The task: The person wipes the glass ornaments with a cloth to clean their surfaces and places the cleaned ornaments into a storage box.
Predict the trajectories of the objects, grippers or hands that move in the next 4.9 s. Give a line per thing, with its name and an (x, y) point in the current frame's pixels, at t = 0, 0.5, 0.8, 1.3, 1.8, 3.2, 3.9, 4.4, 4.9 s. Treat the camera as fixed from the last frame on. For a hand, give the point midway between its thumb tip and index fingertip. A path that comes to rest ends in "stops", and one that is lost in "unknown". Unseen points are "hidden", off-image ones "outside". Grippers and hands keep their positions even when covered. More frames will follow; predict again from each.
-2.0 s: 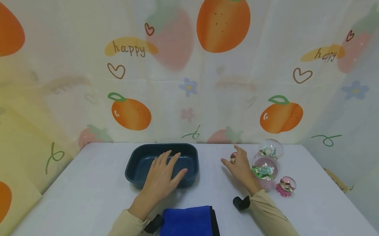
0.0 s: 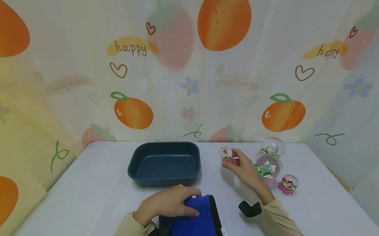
blue cloth with black trim: (194, 218) (189, 202) (187, 184) (180, 166) (184, 169) (191, 183) (188, 179) (188, 186) (186, 184)
small snow globe with bright pink base: (227, 156) (228, 153) (223, 156) (205, 173) (207, 169) (209, 173) (207, 170) (207, 173) (207, 175)
left hand: (197, 209) (191, 183) (180, 162) (170, 152) (176, 158) (193, 170) (186, 164) (188, 171) (185, 169)
right hand: (221, 156) (222, 152) (217, 156) (201, 173) (202, 169) (203, 174) (205, 170) (204, 169) (204, 172)

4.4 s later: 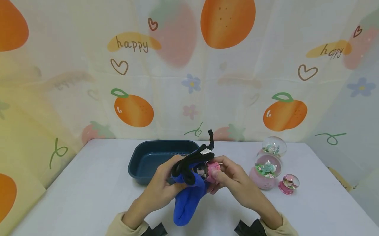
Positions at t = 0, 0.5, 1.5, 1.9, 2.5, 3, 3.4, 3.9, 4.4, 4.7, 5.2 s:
blue cloth with black trim: (190, 185) (187, 184) (190, 181) (188, 184) (186, 185) (188, 183) (189, 181) (190, 183) (190, 181) (189, 182) (185, 177)
small snow globe with bright pink base: (208, 172) (209, 174) (207, 177) (207, 180) (204, 185) (206, 178) (209, 174) (209, 174) (208, 173) (207, 174) (203, 171)
right hand: (206, 168) (206, 171) (203, 178) (201, 180) (200, 185) (201, 179) (204, 173) (204, 173) (204, 170) (203, 172) (201, 173)

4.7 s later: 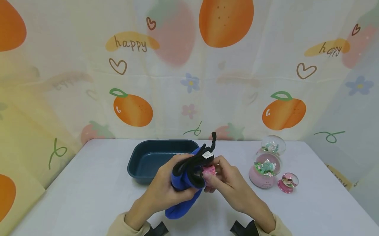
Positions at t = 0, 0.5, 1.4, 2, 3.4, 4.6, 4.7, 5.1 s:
small snow globe with bright pink base: (206, 172) (202, 170) (204, 174) (201, 179) (209, 173) (206, 179) (206, 178) (207, 175)
left hand: (192, 172) (188, 168) (191, 174) (190, 181) (187, 167) (188, 165) (186, 164) (192, 167)
right hand: (202, 171) (200, 172) (204, 172) (200, 175) (202, 174) (198, 179) (199, 178) (200, 176)

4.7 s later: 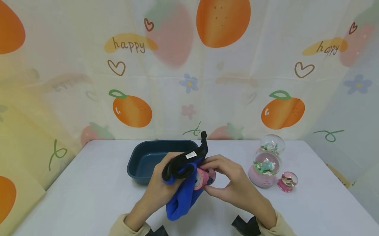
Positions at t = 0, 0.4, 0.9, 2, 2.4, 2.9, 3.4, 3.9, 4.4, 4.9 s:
left hand: (185, 164) (191, 167) (185, 164) (182, 162) (176, 157) (184, 160) (192, 171) (192, 168) (188, 169) (193, 173)

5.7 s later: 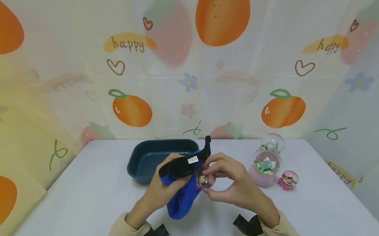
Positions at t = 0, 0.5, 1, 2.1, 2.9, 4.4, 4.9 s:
blue cloth with black trim: (183, 183) (184, 182) (182, 180) (183, 180) (183, 182) (165, 163) (163, 163)
small snow globe with bright pink base: (205, 179) (205, 174) (205, 174) (205, 175) (206, 177) (200, 162) (190, 164)
left hand: (187, 168) (192, 171) (185, 166) (185, 164) (185, 163) (163, 150) (161, 149)
right hand: (201, 182) (201, 177) (200, 178) (201, 177) (201, 179) (197, 161) (185, 163)

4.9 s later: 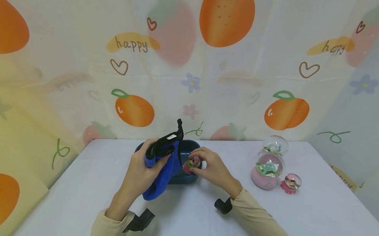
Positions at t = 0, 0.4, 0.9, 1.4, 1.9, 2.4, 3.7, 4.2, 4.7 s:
blue cloth with black trim: (165, 163) (164, 164) (165, 166) (165, 167) (169, 170) (173, 172) (175, 175) (179, 179) (186, 197)
large snow globe with pale pink base: (267, 171) (267, 171) (267, 171) (267, 171) (267, 171) (267, 171) (267, 171) (267, 171) (252, 170)
left hand: (163, 149) (164, 150) (165, 150) (166, 152) (170, 154) (174, 156) (177, 160) (184, 167) (195, 184)
right hand: (186, 164) (183, 163) (182, 164) (184, 163) (198, 169) (216, 174) (261, 159) (262, 164) (249, 164)

